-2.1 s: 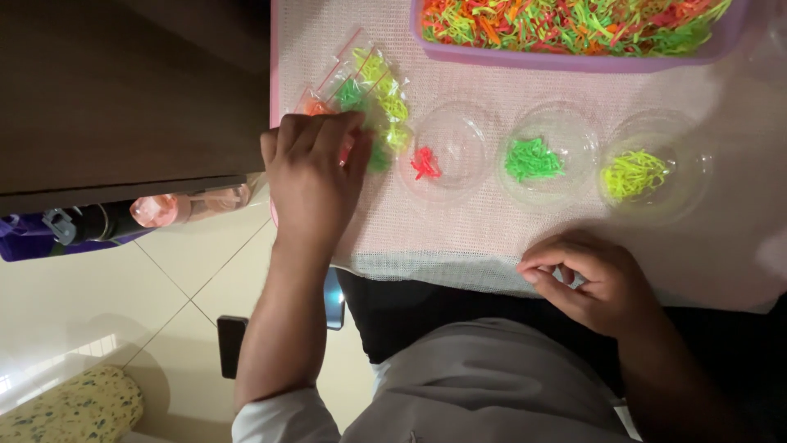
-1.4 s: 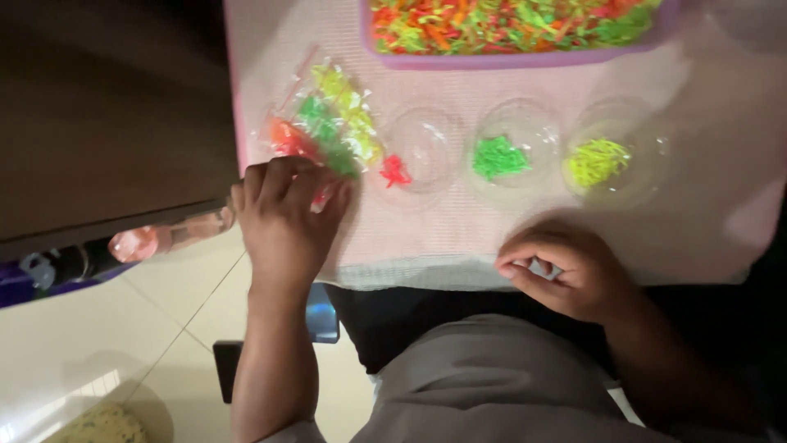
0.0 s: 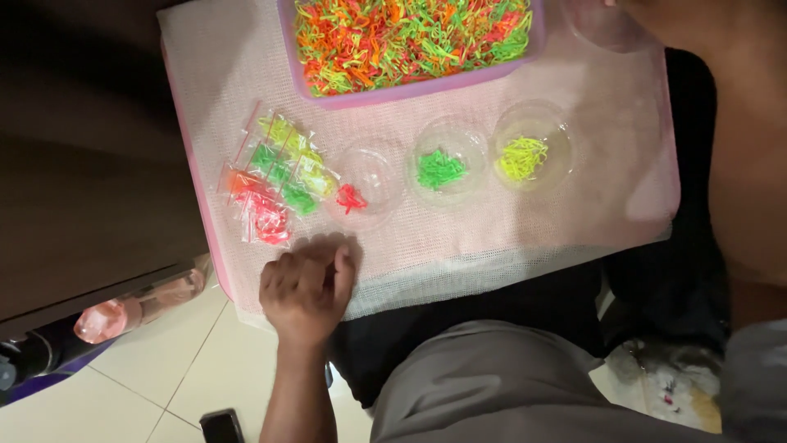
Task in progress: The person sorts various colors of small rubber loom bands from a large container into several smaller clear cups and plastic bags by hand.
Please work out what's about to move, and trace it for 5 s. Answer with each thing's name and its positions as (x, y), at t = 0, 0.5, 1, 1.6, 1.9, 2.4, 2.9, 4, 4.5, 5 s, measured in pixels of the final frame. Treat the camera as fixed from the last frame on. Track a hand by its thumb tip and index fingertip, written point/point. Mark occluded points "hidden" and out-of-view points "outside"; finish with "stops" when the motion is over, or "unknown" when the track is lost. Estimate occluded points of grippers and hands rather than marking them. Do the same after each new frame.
small clear zip bag: hidden hidden hidden (440, 271) (431, 257) (435, 260) (437, 261) (433, 260) (439, 256) (439, 258)
left hand: (343, 249)/(328, 272) (343, 249)/(328, 273) (349, 266)/(346, 274) (373, 239)/(361, 246) (402, 261)/(402, 257) (424, 273)/(427, 263) (430, 264)/(428, 259) (422, 276)/(424, 275) (437, 273)/(434, 272) (430, 274)/(428, 275)

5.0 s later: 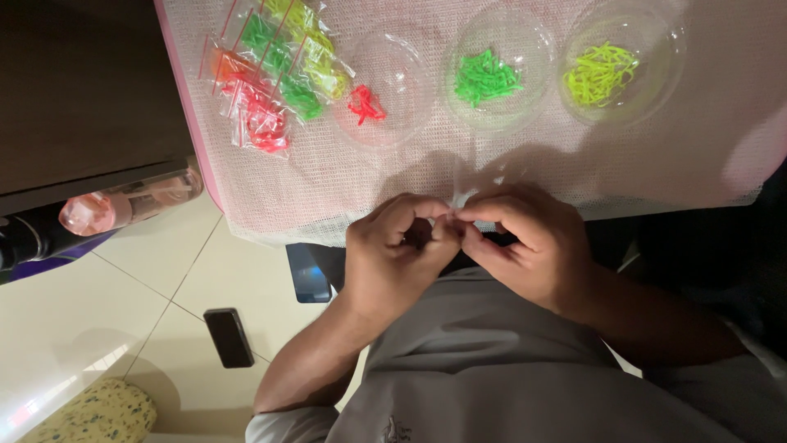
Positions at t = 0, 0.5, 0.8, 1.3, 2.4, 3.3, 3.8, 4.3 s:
small clear zip bag: (465, 194) (460, 210) (462, 219) (462, 233) (498, 33) outside outside (549, 3)
left hand: (450, 212)/(448, 214) (449, 216)/(449, 221) (440, 223)/(447, 227) (443, 233)/(455, 230) (461, 40)/(459, 29) (519, 4)/outside outside (517, 13)/outside
right hand: (464, 216)/(456, 212) (470, 219)/(470, 224) (471, 230)/(465, 210) (450, 262)/(444, 220) (448, 63)/outside outside (481, 30)/outside (519, 66)/outside

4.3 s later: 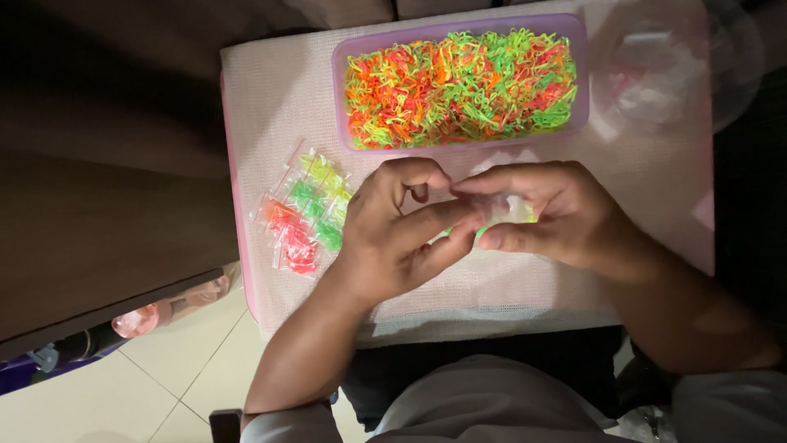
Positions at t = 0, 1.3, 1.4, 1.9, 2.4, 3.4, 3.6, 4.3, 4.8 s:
small clear zip bag: (492, 209) (484, 325) (482, 343) (490, 379) (503, 318) (514, 282) (505, 283) (484, 289) (478, 298)
left hand: (472, 217)/(474, 205) (476, 349)/(469, 315) (473, 373)/(466, 332) (487, 411)/(496, 372) (359, 256)/(354, 251) (379, 227)/(375, 243) (380, 225)/(381, 236) (428, 299)/(429, 287) (451, 304)/(452, 295)
right hand: (480, 240)/(456, 187) (446, 357)/(437, 306) (446, 375)/(437, 317) (466, 407)/(453, 361) (478, 341)/(473, 301) (485, 303)/(484, 256) (478, 299)/(476, 255) (459, 302)/(463, 255) (452, 316)/(455, 270)

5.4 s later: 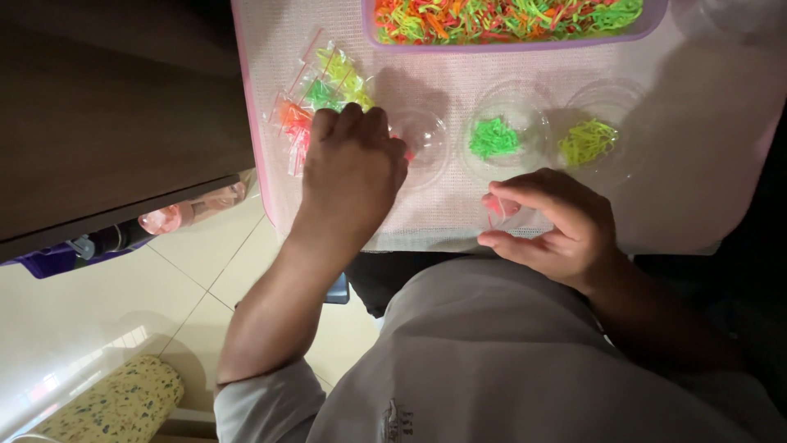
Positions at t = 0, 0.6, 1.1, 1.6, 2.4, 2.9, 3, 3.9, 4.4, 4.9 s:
small clear zip bag: (509, 213) (516, 209) (499, 213) (493, 218) (498, 221) (502, 220) (503, 220) (504, 208) (498, 212) (495, 212)
pinch of red loom bands: hidden (419, 144) (469, 210) (481, 212) hidden hidden hidden hidden hidden hidden
pinch of red loom bands: hidden hidden hidden hidden hidden hidden hidden (456, 195) (468, 205) (473, 214)
left hand: (393, 150)/(382, 162) (415, 148)/(412, 153) (455, 210)/(465, 208) (467, 211)/(468, 208) (473, 250)/(483, 221) (387, 146)/(379, 161) (391, 139)/(384, 160) (436, 198)/(451, 191) (450, 208)/(459, 198) (454, 210)/(467, 205)
right hand: (480, 229)/(491, 182) (484, 223)/(495, 176) (471, 222)/(482, 180) (466, 229)/(476, 186) (466, 240)/(475, 193) (473, 238)/(485, 190) (476, 237)/(485, 192) (474, 222)/(487, 180) (473, 224)/(483, 181) (472, 229)/(483, 183)

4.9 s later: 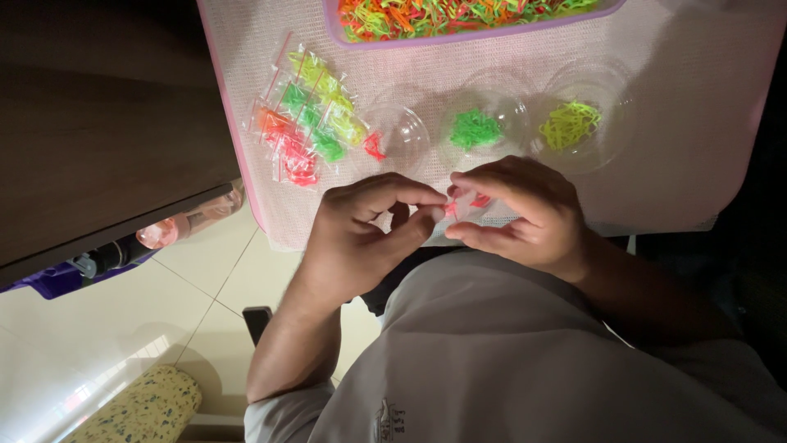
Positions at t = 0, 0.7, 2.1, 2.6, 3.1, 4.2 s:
pinch of red loom bands: hidden hidden hidden (402, 166) (447, 198) hidden
left hand: (431, 207)/(442, 201) (429, 212)/(444, 200) (362, 144)/(367, 154) (389, 167)/(392, 166) (430, 203)/(429, 198) (443, 231)/(455, 204)
right hand: (454, 223)/(460, 177) (449, 216)/(453, 174) (451, 223)/(454, 181) (454, 218)/(456, 173) (449, 212)/(455, 167) (436, 224)/(448, 184)

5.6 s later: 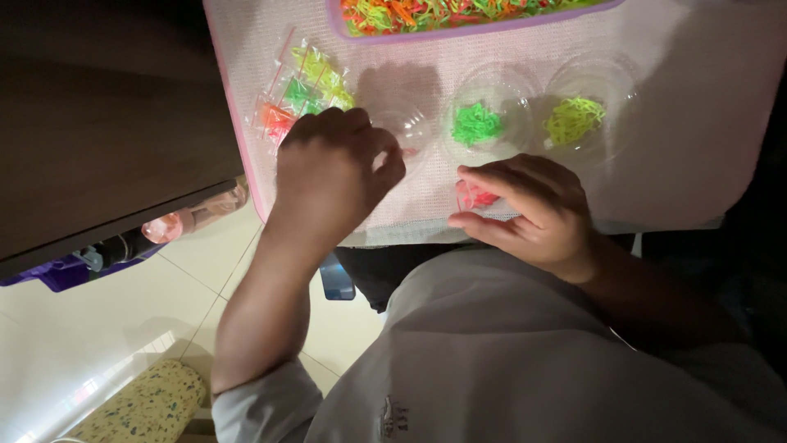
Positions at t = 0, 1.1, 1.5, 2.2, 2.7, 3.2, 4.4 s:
pinch of red loom bands: (407, 151) (431, 201) (446, 200) hidden hidden hidden hidden
left hand: (386, 145)/(379, 160) (412, 201)/(405, 215) (433, 197)/(431, 210) (443, 235)/(447, 216) (394, 204)/(396, 194) (406, 210)/(403, 216) (412, 209)/(411, 209)
right hand: (446, 215)/(465, 172) (436, 216)/(454, 174) (438, 210)/(450, 177) (442, 223)/(450, 178) (444, 231)/(460, 183) (452, 229)/(454, 184) (449, 223)/(452, 180)

